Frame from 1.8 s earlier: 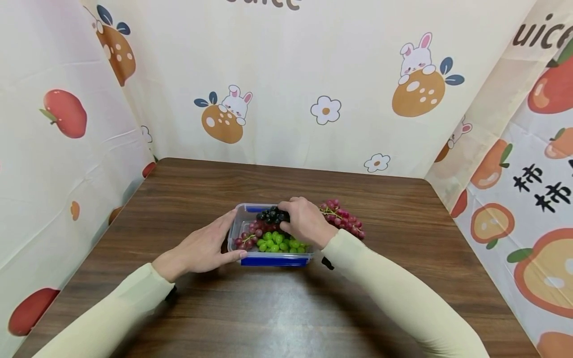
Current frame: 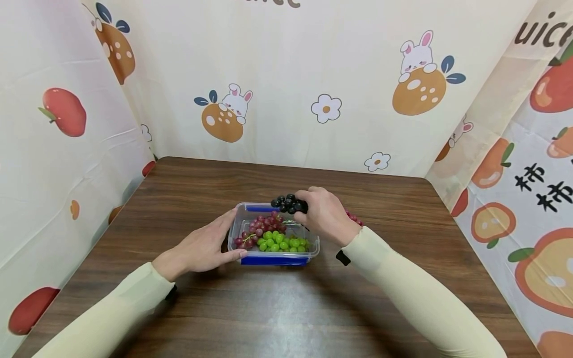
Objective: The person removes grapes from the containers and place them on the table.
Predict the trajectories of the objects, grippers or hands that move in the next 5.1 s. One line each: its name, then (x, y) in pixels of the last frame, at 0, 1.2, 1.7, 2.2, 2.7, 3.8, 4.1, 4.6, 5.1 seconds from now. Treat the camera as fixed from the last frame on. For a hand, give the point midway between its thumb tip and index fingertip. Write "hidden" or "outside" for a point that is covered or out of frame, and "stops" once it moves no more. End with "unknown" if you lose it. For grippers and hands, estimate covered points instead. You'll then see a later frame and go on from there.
bunch of black grapes: (291, 205) (307, 197) (312, 197) (317, 197) (325, 197) (334, 196) (338, 196) (343, 195) (348, 195)
right hand: (295, 208) (312, 202) (318, 203) (321, 203) (330, 204) (341, 203) (344, 202) (348, 202) (353, 201)

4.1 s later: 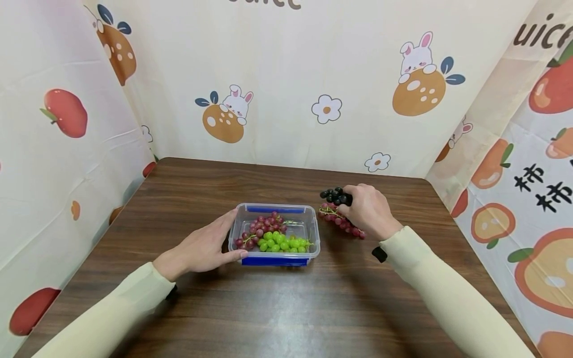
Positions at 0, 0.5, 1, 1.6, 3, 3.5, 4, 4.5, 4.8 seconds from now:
bunch of black grapes: (338, 197) (343, 196) (348, 196) (354, 196) (369, 200) (371, 203) (373, 206) (372, 210) (369, 212)
right hand: (344, 203) (348, 202) (353, 201) (359, 200) (375, 204) (377, 206) (378, 211) (378, 216) (377, 218)

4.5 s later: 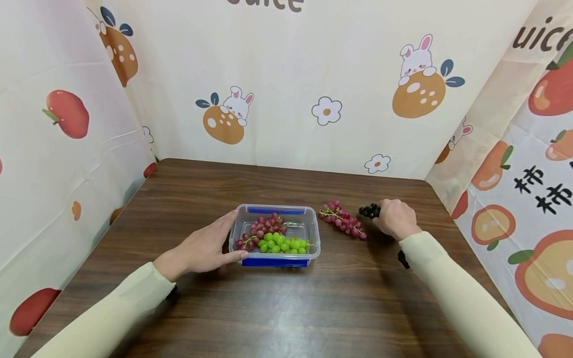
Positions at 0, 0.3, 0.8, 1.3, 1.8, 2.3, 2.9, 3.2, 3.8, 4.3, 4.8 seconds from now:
bunch of black grapes: (372, 211) (369, 213) (367, 217) (368, 217) (360, 214) stops
right hand: (378, 217) (378, 219) (375, 218) (375, 216) (372, 212) (369, 208) (362, 206) (359, 206) (351, 209) (344, 211) (335, 214)

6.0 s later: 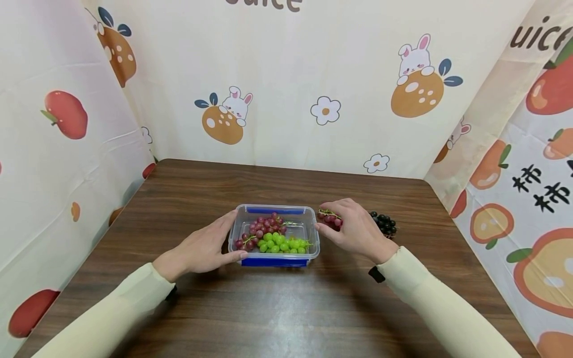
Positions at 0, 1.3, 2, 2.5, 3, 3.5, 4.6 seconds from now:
right hand: (318, 218) (302, 228) (296, 232) (290, 237) (285, 240) (282, 242) (279, 244)

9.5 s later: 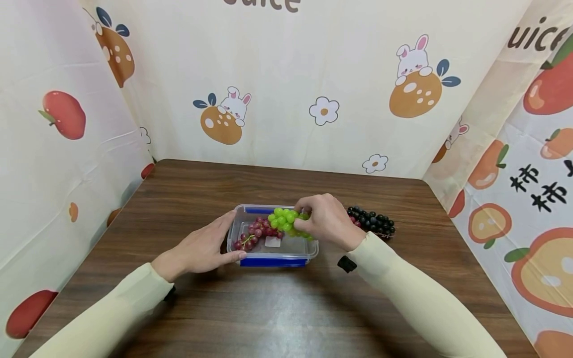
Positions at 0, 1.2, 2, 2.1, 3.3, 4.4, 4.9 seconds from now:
bunch of green grapes: (289, 222) (301, 218) (309, 217) (310, 218) (318, 217) (325, 217) (330, 220)
right hand: (296, 220) (310, 218) (318, 216) (319, 216) (327, 215) (332, 216) (337, 218)

